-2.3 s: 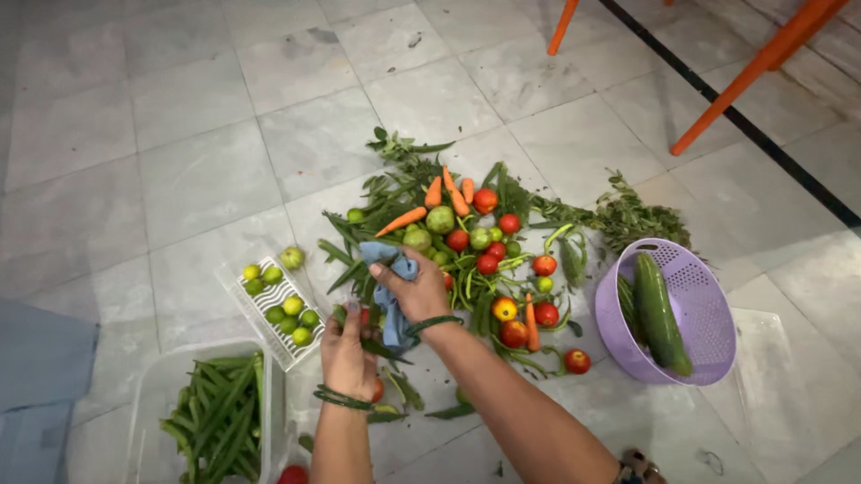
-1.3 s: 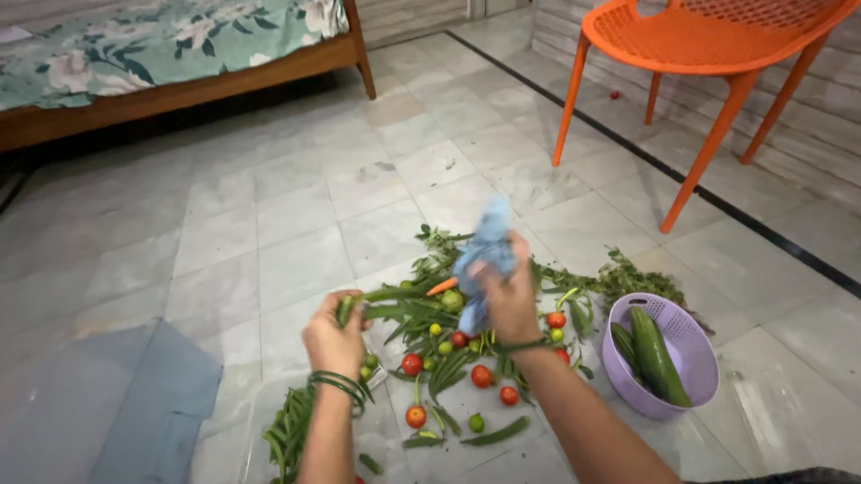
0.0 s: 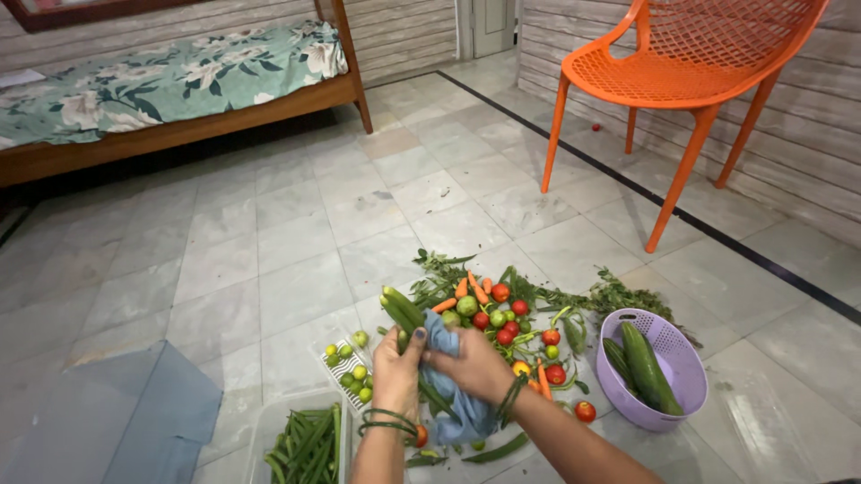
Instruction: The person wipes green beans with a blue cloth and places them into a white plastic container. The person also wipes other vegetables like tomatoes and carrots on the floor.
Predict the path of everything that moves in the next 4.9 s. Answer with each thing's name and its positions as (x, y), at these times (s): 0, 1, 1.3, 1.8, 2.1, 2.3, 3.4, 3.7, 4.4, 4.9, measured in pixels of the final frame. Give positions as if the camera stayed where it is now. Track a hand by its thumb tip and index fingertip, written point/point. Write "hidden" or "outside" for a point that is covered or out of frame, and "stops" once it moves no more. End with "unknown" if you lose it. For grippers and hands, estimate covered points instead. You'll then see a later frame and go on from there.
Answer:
blue cloth: (455, 383) (446, 278) (418, 317) (416, 328) (422, 373) (403, 309) (397, 363) (433, 352) (484, 317) (498, 308)
bunch of okra pods: (408, 320) (404, 325) (392, 343) (375, 342) (383, 356) (385, 372) hidden hidden hidden hidden
left hand: (423, 329)/(424, 320) (402, 332)/(416, 329) (341, 342)/(394, 325) (363, 325)/(378, 324) (365, 335)/(385, 331) (367, 345)/(388, 334) (357, 353)/(328, 327) (399, 350)/(402, 335) (481, 341)/(445, 285) (498, 339)/(479, 307)
right hand: (426, 354)/(425, 349) (456, 285)/(434, 247) (445, 327)/(404, 310) (427, 333)/(394, 290) (439, 376)/(393, 365) (418, 330)/(384, 285) (406, 354)/(385, 339) (466, 361)/(451, 331) (492, 292)/(494, 305) (487, 339)/(485, 308)

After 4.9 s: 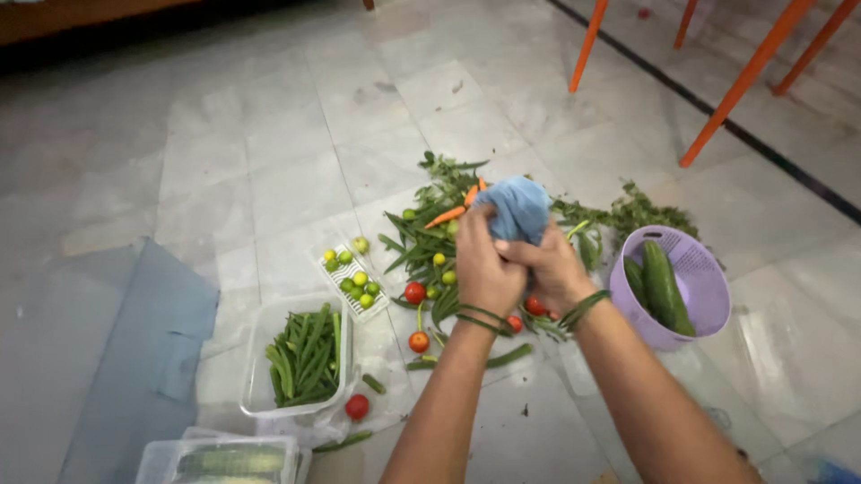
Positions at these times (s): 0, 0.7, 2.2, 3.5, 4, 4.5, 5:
blue cloth: (515, 211) (540, 343) (326, 158) (408, 150) (402, 141) (436, 63) (352, 98)
long okra pod: (507, 358) (485, 363) hidden (329, 169) (328, 180) (376, 130) (379, 177)
left hand: (511, 247)/(492, 208) (513, 338)/(512, 332) (314, 142)/(338, 120) (284, 139)/(294, 123) (281, 129)/(313, 120) (268, 79)/(377, 58) (188, 85)/(332, 28)
right hand: (500, 247)/(499, 209) (537, 351)/(550, 327) (340, 191)/(286, 125) (433, 153)/(383, 135) (431, 151)/(383, 132) (478, 62)/(416, 53) (418, 112)/(322, 86)

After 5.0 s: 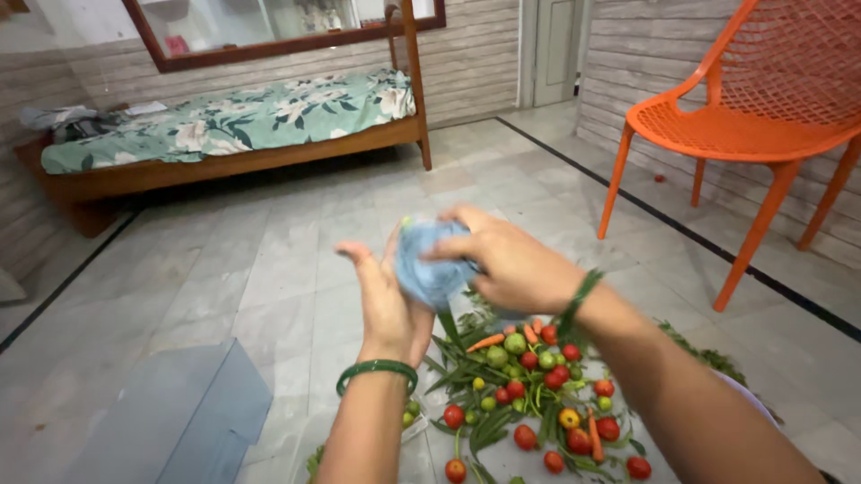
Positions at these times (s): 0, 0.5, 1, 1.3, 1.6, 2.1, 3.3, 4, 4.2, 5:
blue cloth: (433, 262) (424, 218) (439, 258) (468, 228) (477, 280) (435, 275) (415, 262) (430, 259) (437, 240) (346, 408)
long okra pod: (444, 312) (422, 280) (423, 232) (468, 281) (429, 253) (375, 246) (381, 234) (393, 229) (406, 254) (328, 392)
white plastic container of okra: (313, 464) (313, 464) (313, 464) (313, 464) (313, 464) (313, 464) hidden hidden hidden (344, 483)
left hand: (339, 252)/(420, 220) (331, 239)/(411, 211) (364, 228)/(430, 214) (392, 230)/(457, 218) (395, 217)/(424, 211) (347, 223)/(366, 208) (366, 226)/(382, 221) (386, 224)/(388, 220) (395, 237)/(389, 227) (302, 475)/(285, 472)
right hand: (473, 271)/(417, 256) (456, 230)/(410, 200) (465, 273)/(428, 253) (495, 244)/(462, 210) (504, 278)/(461, 277) (471, 277)/(424, 281) (447, 286)/(399, 256) (444, 274)/(416, 255) (447, 262)/(426, 226) (342, 426)/(348, 395)

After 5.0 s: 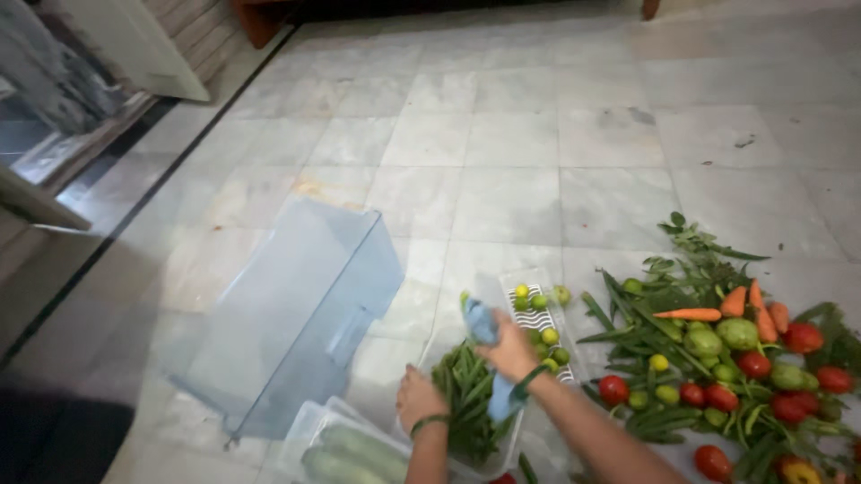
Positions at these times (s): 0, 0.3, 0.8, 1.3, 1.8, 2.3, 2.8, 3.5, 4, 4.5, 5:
blue cloth: (484, 329) (458, 337) (458, 282) (511, 260) (679, 307) (650, 350) (613, 362) (672, 315) (743, 333) (676, 363) (722, 366)
long okra pod: (467, 304) (447, 313) (458, 252) hidden hidden hidden hidden hidden hidden hidden hidden
white plastic container of okra: (464, 399) (455, 402) (454, 295) stops
red tomato: (613, 390) (613, 390) (613, 390) (613, 390) (613, 390) (613, 390) (604, 370) (590, 343) (646, 323) (626, 362) (665, 315)
orange-red tomato: hidden hidden hidden (590, 452) (590, 452) (590, 452) (582, 399) (599, 359) (602, 369) stops
left hand: (425, 374)/(408, 362) (408, 369)/(408, 360) (420, 314)/(407, 304) (498, 298)/(470, 273) (577, 349)/(557, 311) (589, 418)/(577, 397) (597, 406)/(569, 375) (572, 322)/(595, 333) (606, 291)/(656, 311) (589, 352)/(633, 350) (645, 319)/(645, 303)
right hand: (476, 349)/(488, 313) (454, 352)/(463, 322) (453, 294)/(466, 266) (515, 277)/(516, 241) (668, 310)/(688, 280) (656, 368)/(657, 338) (618, 394)/(618, 353) (670, 333)/(684, 297) (767, 350)/(756, 302) (703, 347)/(699, 327) (714, 347)/(711, 303)

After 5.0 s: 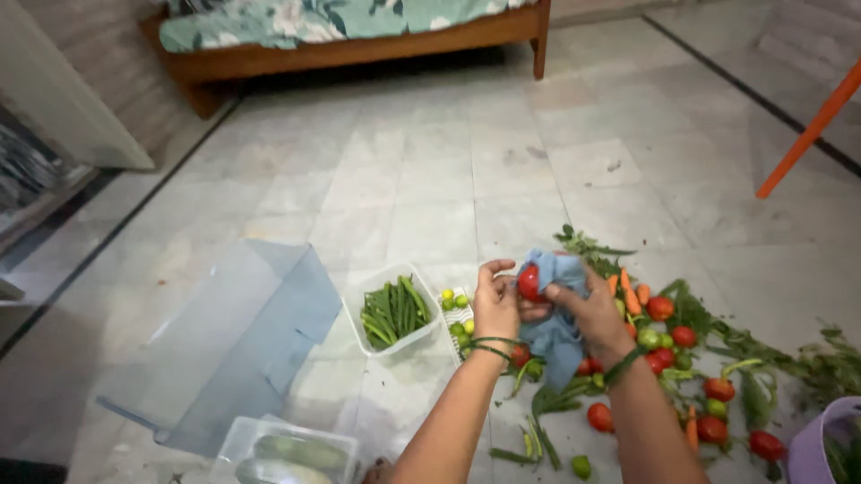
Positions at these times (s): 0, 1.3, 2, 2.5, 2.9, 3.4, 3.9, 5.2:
blue cloth: (558, 307) (484, 341) (581, 321) (562, 305) (509, 292) (506, 283) (498, 300) (421, 292)
clear striped tray of limes: (457, 320) (454, 304) (461, 270) stops
red tomato: (531, 282) (554, 338) stops
okra pod: hidden hidden hidden (557, 292) (493, 273) (474, 308) (461, 294) hidden
left hand: (512, 284)/(511, 271) (470, 367)/(447, 361) (529, 330)/(529, 312) (538, 309)/(541, 306) (491, 276)/(504, 270) (457, 286)/(465, 280) (445, 277)/(453, 269) (399, 314)/(371, 303)
right hand: (549, 291)/(549, 261) (484, 342)/(492, 321) (586, 312)/(596, 298) (563, 288)/(566, 286) (499, 297)/(505, 288) (504, 290)/(506, 265) (508, 316)/(488, 296) (420, 293)/(426, 272)

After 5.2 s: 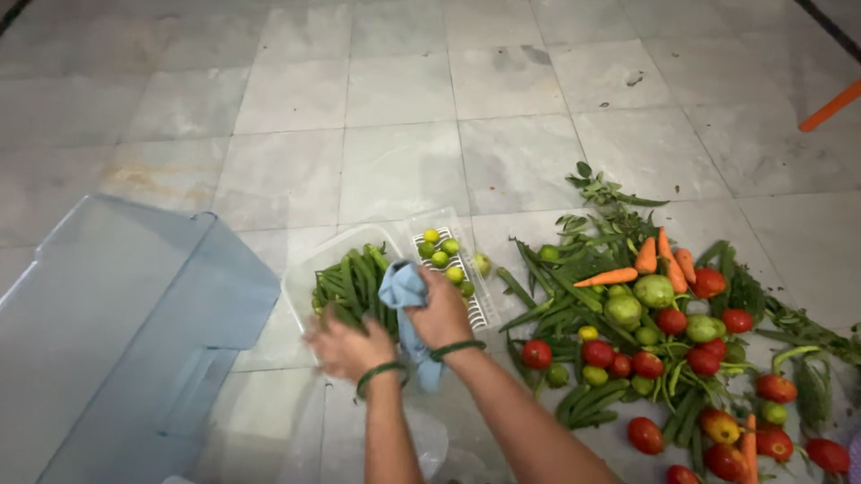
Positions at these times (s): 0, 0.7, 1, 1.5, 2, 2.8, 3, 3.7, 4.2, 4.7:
blue cloth: (406, 302) (424, 318) (567, 294) (616, 322) (621, 320) (772, 480) (793, 467) outside (575, 358) (634, 302)
white plastic container of okra: (350, 289) (394, 277) (401, 283) stops
small thin green pod: hidden hidden hidden (572, 297) (607, 287) outside outside (703, 471) hidden hidden
left hand: (370, 320)/(326, 309) (398, 341)/(353, 325) (496, 323)/(476, 290) (564, 308)/(562, 303) (596, 298)/(608, 280) outside outside outside/(731, 476) (491, 351)/(467, 326) (490, 344)/(473, 319)
right hand: (406, 304)/(412, 268) (428, 322)/(425, 288) (571, 288)/(577, 258) (618, 314)/(633, 284) (620, 294)/(625, 276) (751, 452)/(758, 419) (781, 434)/(792, 413) outside/(747, 422) (554, 336)/(565, 318) (626, 288)/(644, 260)

